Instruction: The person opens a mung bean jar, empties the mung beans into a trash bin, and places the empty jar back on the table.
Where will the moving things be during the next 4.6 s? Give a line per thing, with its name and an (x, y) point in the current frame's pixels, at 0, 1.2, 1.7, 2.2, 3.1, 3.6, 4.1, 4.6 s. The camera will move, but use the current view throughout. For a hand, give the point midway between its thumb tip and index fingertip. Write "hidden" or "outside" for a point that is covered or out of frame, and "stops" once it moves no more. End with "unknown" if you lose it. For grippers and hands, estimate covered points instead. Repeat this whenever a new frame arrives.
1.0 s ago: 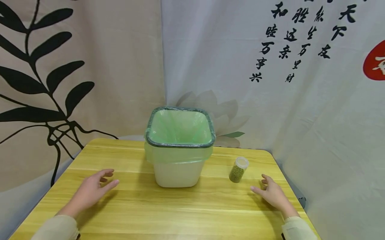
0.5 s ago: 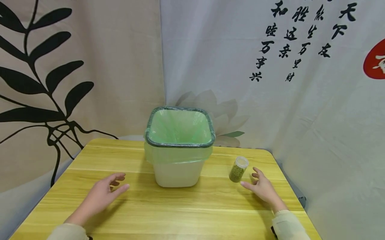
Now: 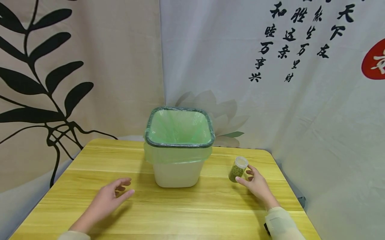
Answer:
clear jar of mung beans: (237, 171) (238, 171) (237, 171) (241, 171) (250, 168) (249, 169) (243, 172) (235, 176)
translucent plastic jar lid: (241, 162) (242, 162) (241, 162) (245, 162) (253, 157) (252, 158) (244, 159) (236, 164)
left hand: (130, 184) (134, 189) (134, 190) (134, 190) (139, 193) (143, 194) (145, 196) (146, 195)
right hand: (238, 171) (231, 170) (231, 170) (234, 169) (242, 164) (241, 166) (234, 169) (226, 174)

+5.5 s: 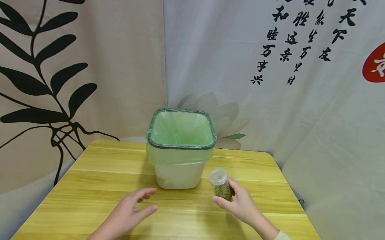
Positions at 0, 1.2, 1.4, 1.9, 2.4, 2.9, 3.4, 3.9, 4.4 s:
clear jar of mung beans: (222, 189) (205, 198) (204, 199) (202, 202) (200, 204) (199, 206) (198, 208) (196, 211) (194, 212)
translucent plastic jar lid: (218, 177) (196, 186) (194, 188) (191, 191) (189, 194) (188, 196) (187, 199) (184, 203) (182, 205)
left hand: (154, 197) (166, 198) (170, 197) (179, 198) (181, 202) (182, 204) stops
right hand: (212, 188) (195, 197) (194, 198) (192, 201) (190, 204) (188, 206) (187, 209) (185, 211) (183, 212)

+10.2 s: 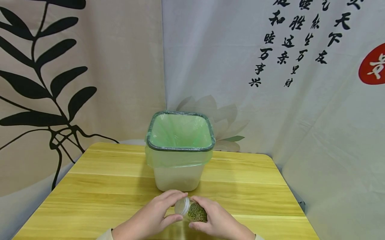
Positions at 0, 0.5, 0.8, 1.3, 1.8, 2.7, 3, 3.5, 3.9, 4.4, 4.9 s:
left hand: (182, 205) (183, 205) (182, 209) (183, 211) (183, 209) (182, 215) (181, 213) stops

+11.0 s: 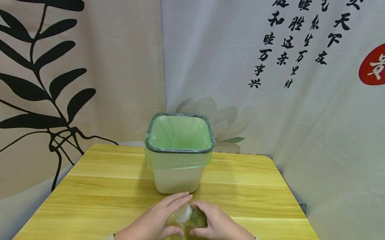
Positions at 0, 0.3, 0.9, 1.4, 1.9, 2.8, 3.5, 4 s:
clear jar of mung beans: (197, 218) (198, 221) (198, 220) (197, 216) (197, 216) (197, 215) (198, 214) (200, 211)
translucent plastic jar lid: (183, 213) (184, 218) (185, 217) (183, 214) (183, 214) (181, 212) (180, 210) (174, 207)
left hand: (185, 214) (184, 220) (184, 217) (184, 212) (183, 212) (183, 210) (181, 208) (175, 206)
right hand: (185, 218) (186, 222) (186, 221) (186, 215) (187, 216) (188, 215) (188, 214) (192, 211)

